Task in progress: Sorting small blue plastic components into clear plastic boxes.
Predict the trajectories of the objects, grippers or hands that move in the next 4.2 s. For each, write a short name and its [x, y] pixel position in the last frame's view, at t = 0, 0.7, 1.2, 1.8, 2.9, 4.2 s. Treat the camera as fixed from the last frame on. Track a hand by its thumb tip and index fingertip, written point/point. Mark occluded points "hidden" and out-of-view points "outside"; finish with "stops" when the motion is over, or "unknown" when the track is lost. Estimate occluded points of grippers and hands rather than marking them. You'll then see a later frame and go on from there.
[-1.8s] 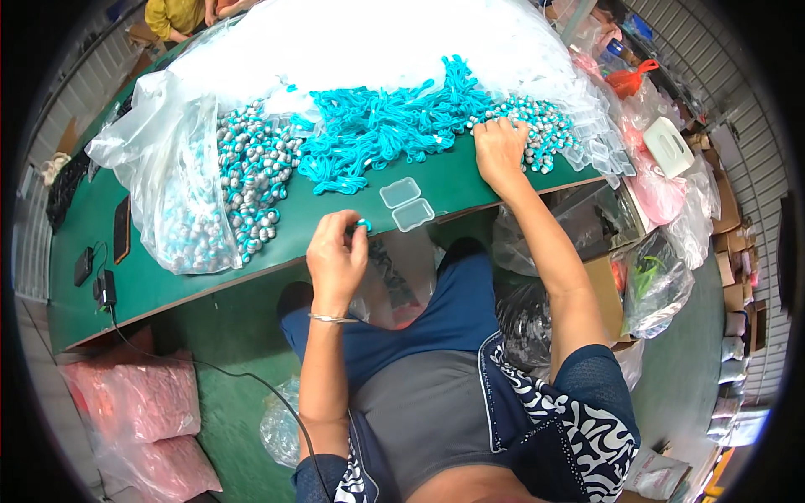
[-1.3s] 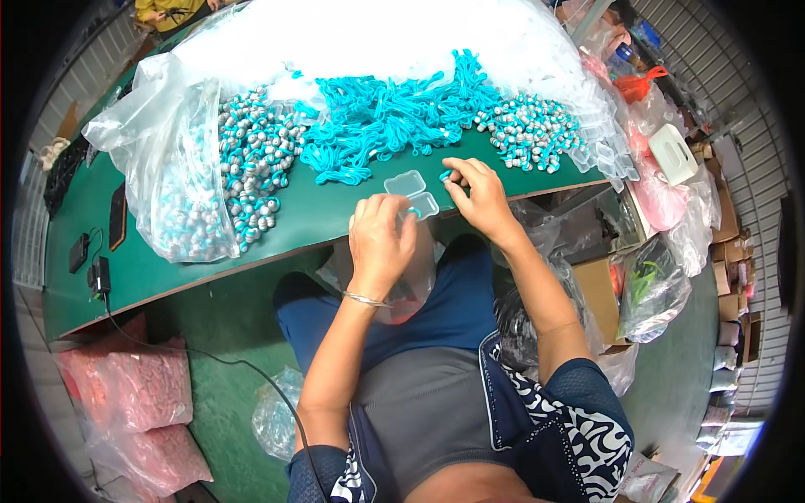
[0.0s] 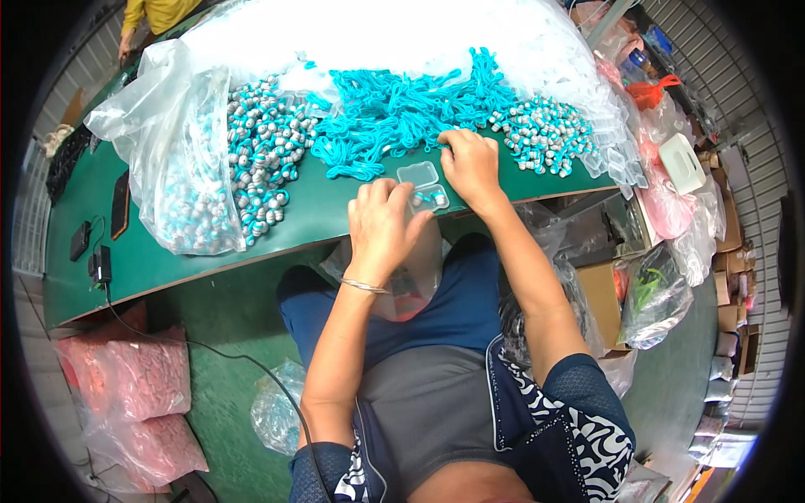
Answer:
small clear hinged plastic box: [423, 187] [422, 189] [420, 190] [421, 188] [424, 203] [411, 202]
coiled blue cord: [445, 138] [427, 195] [426, 197] [428, 198] [425, 203] [410, 199]
right hand: [442, 151]/[441, 143] [447, 192]/[437, 186] [447, 190]/[433, 185] [432, 171]/[428, 161] [430, 211]/[429, 193] [418, 215]/[421, 187]

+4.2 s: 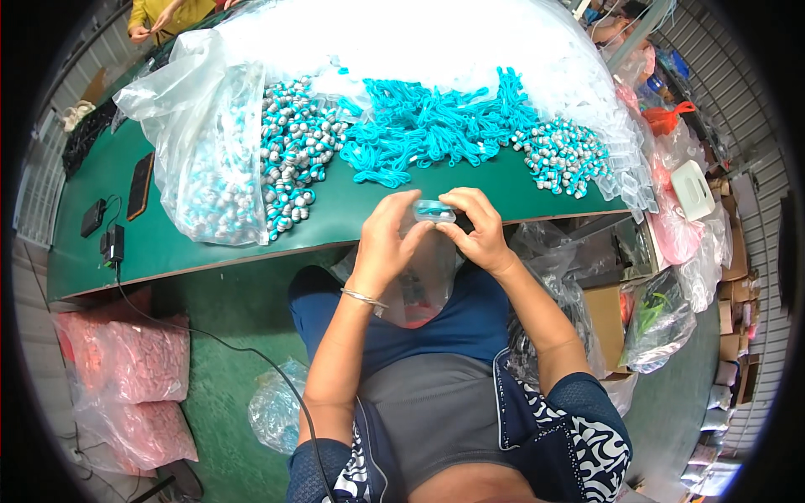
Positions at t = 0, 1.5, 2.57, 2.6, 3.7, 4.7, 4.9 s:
blue and grey earplug: hidden hidden [368, 209] [368, 209] [433, 211] hidden hidden
left hand: [428, 222]/[415, 200] [323, 206]/[319, 190] [362, 212]/[357, 202] [362, 212]/[357, 203] [436, 217]/[431, 201] [435, 225]/[429, 186] [435, 225]/[431, 194]
right hand: [438, 225]/[443, 198] [472, 96]/[465, 88] [515, 148]/[519, 146] [516, 145]/[519, 145] [451, 211]/[449, 203] [454, 209]/[451, 198] [455, 196]/[449, 186]

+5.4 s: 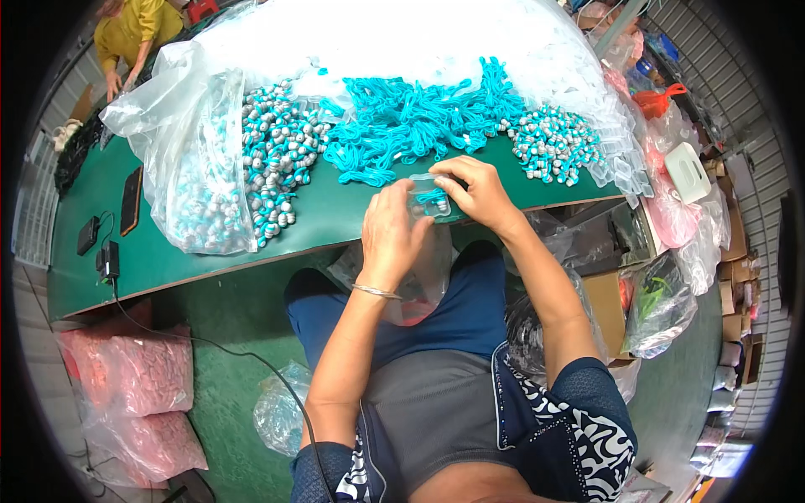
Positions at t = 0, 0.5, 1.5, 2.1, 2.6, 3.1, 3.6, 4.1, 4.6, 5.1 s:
small clear hinged plastic box: [429, 197] [427, 203] [426, 205] [425, 206] [431, 207] [427, 209] [424, 207] [426, 206] [428, 206] [430, 224]
coiled blue cord: [430, 197] [427, 198] [426, 200] [424, 203] [430, 203] [428, 208] [424, 204] [426, 203] [428, 203] [429, 223]
left hand: [426, 221]/[410, 185] [419, 221]/[400, 199] [417, 223]/[407, 205] [420, 242]/[405, 209] [422, 224]/[421, 194] [419, 225]/[414, 199] unknown
right hand: [438, 180]/[434, 171] [446, 203]/[440, 187] [443, 206]/[440, 190] [443, 213]/[439, 198] [442, 219]/[438, 201] [437, 225]/[440, 192] [436, 222]/[446, 199] [441, 220]/[446, 196] [439, 214]/[439, 188] [439, 233]/[437, 214]

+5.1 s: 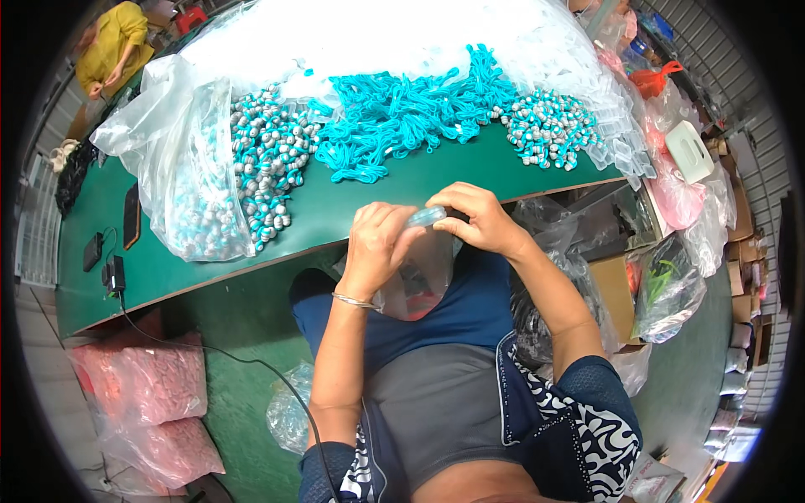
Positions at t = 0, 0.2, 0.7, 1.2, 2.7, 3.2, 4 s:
small clear hinged plastic box: [426, 218] [422, 224] [420, 224] [419, 202] hidden hidden hidden
left hand: [423, 231]/[414, 212] [416, 236]/[407, 220] [417, 237]/[410, 220] [413, 220]/[410, 195] [326, 190]/[323, 174] [314, 188]/[311, 175] [309, 172]/[309, 167]
right hand: [436, 226]/[433, 207] [428, 235]/[429, 216] [425, 226]/[423, 215] [431, 212]/[425, 194] [420, 259]/[415, 245] [364, 116]/[355, 100] [398, 78]/[384, 63]

